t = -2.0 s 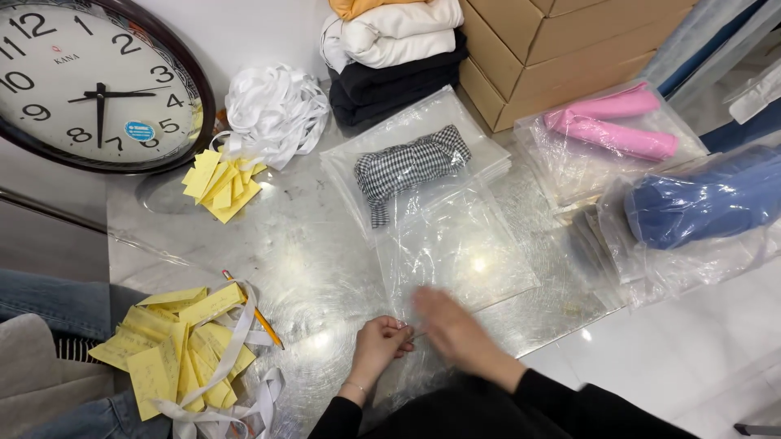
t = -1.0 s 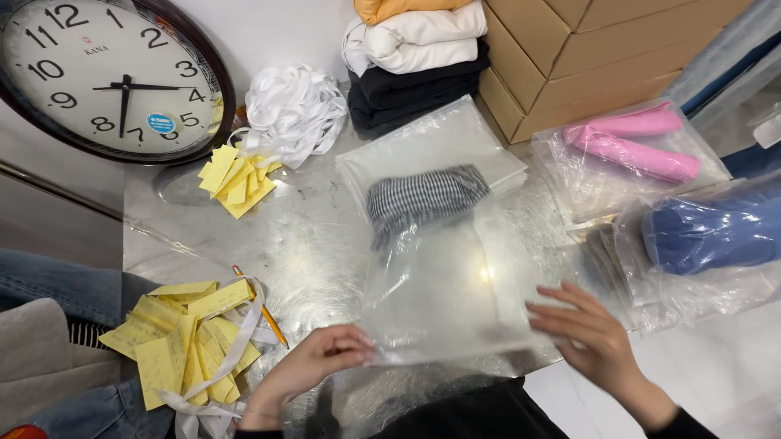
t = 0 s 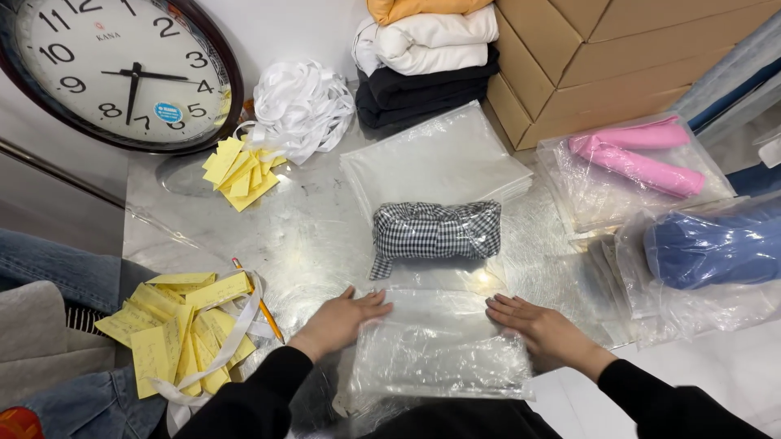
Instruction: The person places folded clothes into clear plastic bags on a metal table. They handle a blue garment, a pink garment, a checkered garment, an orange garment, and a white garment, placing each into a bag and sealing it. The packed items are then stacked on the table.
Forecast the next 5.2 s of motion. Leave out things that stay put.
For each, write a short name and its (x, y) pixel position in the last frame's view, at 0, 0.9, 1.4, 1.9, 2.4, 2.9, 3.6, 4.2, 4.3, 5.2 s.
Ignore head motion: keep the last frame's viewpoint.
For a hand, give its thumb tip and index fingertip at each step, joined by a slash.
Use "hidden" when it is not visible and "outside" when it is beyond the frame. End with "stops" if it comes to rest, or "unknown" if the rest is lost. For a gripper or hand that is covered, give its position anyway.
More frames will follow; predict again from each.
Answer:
clear plastic bag with checkered garment: (439, 280) (430, 304) (427, 295) (427, 295) (445, 290) (662, 152) (647, 148) (640, 148) stops
clear plastic bag: hidden hidden hidden hidden hidden hidden hidden (441, 172) (440, 174) (427, 256)
left hand: (353, 325)/(394, 311) (422, 305)/(414, 269) (431, 306)/(425, 272) (407, 294)/(369, 266) (405, 273)/(402, 272) (629, 129)/(605, 139) (595, 144)/(550, 151) (389, 302)/(385, 296) (370, 315)/(367, 308) (386, 265)/(386, 279)
right hand: (501, 335)/(486, 315) (470, 301)/(473, 262) (433, 304)/(434, 270) (456, 291)/(481, 260) (519, 268)/(510, 268) (768, 109)/(758, 107) (715, 114)/(701, 99) (436, 224)/(428, 209) (421, 225)/(414, 215) (410, 291)/(411, 265)

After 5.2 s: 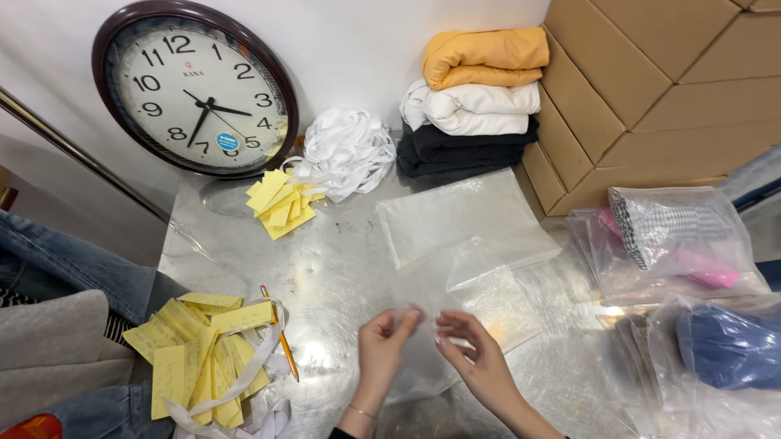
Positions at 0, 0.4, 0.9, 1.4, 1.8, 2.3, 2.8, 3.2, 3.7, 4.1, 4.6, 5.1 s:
clear plastic bag: (458, 311) (478, 334) (454, 350) (429, 277) (395, 261) (387, 277) (376, 279) (381, 278) (385, 272) (392, 278) (392, 257) (389, 277)
left hand: (415, 313)/(414, 328) (459, 356)/(450, 340) (427, 304)/(433, 323) (378, 166)/(362, 175) (315, 149)/(307, 161) (447, 305)/(456, 289) (504, 316)/(503, 311) (500, 316)/(497, 314) (369, 385)/(365, 384) (380, 364)/(369, 344) (405, 244)/(401, 223) (402, 242)/(398, 225)
right hand: (438, 344)/(440, 317) (442, 339)/(434, 321) (508, 331)/(502, 327) (473, 419)/(486, 401) (395, 407)/(405, 410) (432, 392)/(435, 405) (514, 320)/(510, 309) (515, 312)/(512, 310) (518, 308)/(511, 306) (529, 306)/(517, 293) (497, 108)/(510, 63) (494, 65)/(487, 50)

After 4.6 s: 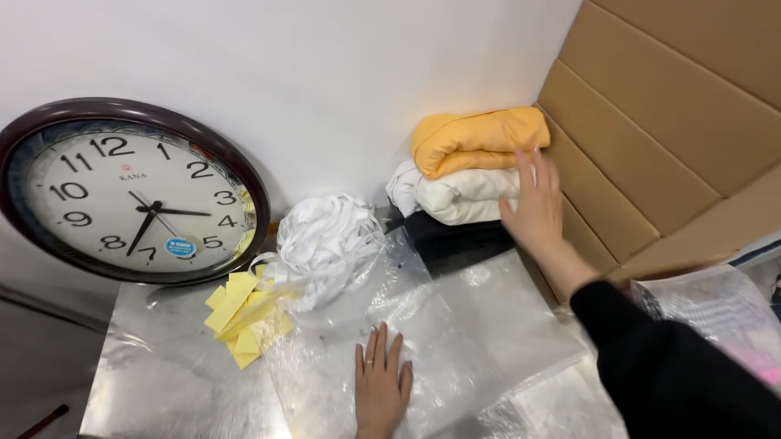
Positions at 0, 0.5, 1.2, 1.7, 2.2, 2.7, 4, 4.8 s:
folded orange garment: (478, 140) (481, 138) (467, 355) (470, 365) outside hidden (460, 400) (424, 280)
clear plastic bag: (384, 348) (383, 371) (383, 371) (383, 371) (383, 371) (386, 369) (449, 354) (457, 341)
left hand: (408, 362)/(401, 334) (404, 360)/(397, 334) (457, 351)/(422, 345) (467, 375)/(438, 339) outside outside outside unknown
right hand: (504, 199)/(517, 152) (495, 149)/(488, 135) (483, 341)/(481, 310) (469, 357)/(477, 331) outside unknown

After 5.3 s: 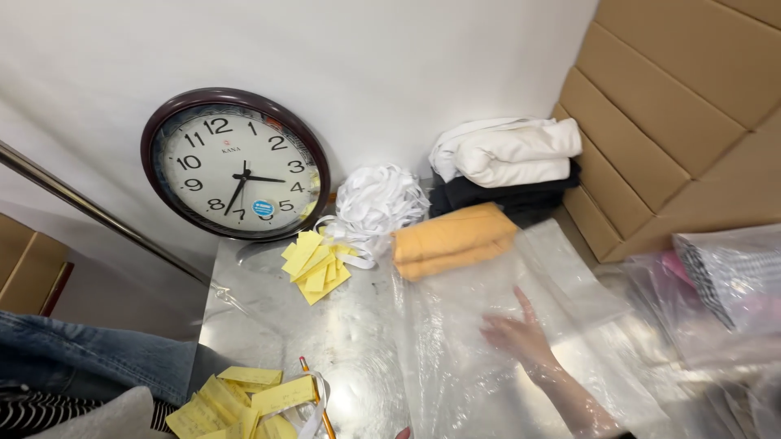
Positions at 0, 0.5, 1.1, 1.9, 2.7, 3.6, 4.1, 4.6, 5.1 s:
folded orange garment: (454, 240) (454, 240) (454, 240) (454, 240) (454, 240) (458, 298) (469, 364) stops
clear plastic bag: (494, 335) (490, 358) (499, 372) (500, 353) (473, 375) (475, 337) (472, 385) (477, 403) (473, 398)

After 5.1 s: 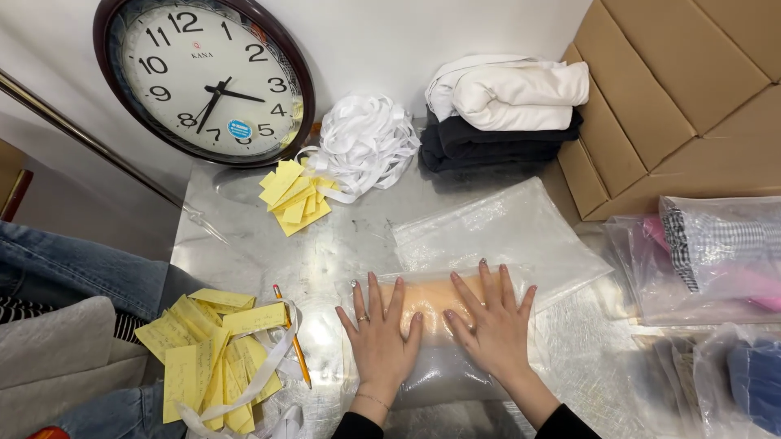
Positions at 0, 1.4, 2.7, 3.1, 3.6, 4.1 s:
folded orange garment: (439, 302) (442, 324) (463, 377) (459, 362) (453, 358) (461, 360)
clear plastic bag: (439, 329) (439, 344) (461, 404) (455, 391) (453, 384) (464, 387)
left hand: (419, 315)/(398, 279) (360, 287)/(366, 298) (405, 434)/(405, 406) (454, 434)/(443, 386) (429, 416)/(411, 374) (397, 361)/(399, 359)
right hand: (447, 314)/(453, 276) (518, 285)/(513, 288) (531, 414)/(548, 386) (470, 409)/(483, 370) (490, 400)/(515, 360) (529, 359)/(539, 353)

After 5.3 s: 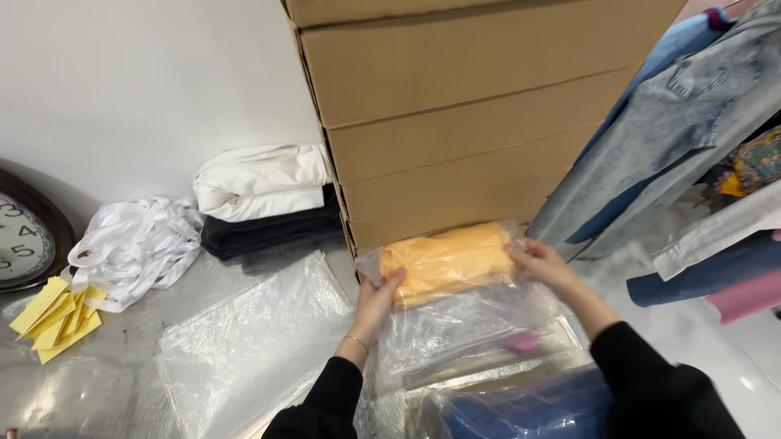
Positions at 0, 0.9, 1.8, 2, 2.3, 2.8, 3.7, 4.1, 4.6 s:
clear plastic bag: (454, 293) (470, 289) (452, 293) stops
clear plastic bag: hidden (257, 356) (239, 352) (208, 387) (214, 433) (214, 431) outside outside outside
left hand: (409, 269)/(387, 275) (391, 283)/(377, 281) (208, 434)/(222, 421) outside/(185, 432) outside outside outside outside outside
right hand: (508, 246)/(514, 240) (534, 254)/(541, 239) (286, 436)/(295, 418) (319, 414)/(326, 402) (325, 413)/(356, 393) (312, 417)/(326, 395) outside outside (207, 401)/(192, 422)

